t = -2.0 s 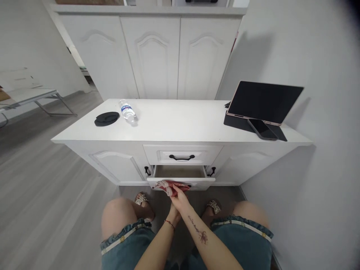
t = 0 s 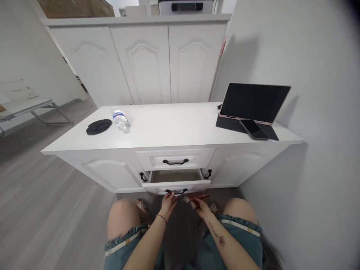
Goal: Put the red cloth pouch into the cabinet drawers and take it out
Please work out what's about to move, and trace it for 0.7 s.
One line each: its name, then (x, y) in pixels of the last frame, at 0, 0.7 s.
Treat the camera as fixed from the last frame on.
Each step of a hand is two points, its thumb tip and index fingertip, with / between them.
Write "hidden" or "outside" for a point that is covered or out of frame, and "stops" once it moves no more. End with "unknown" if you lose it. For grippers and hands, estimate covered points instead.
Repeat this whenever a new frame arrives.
left hand: (174, 192)/(172, 194) (174, 181)/(171, 183)

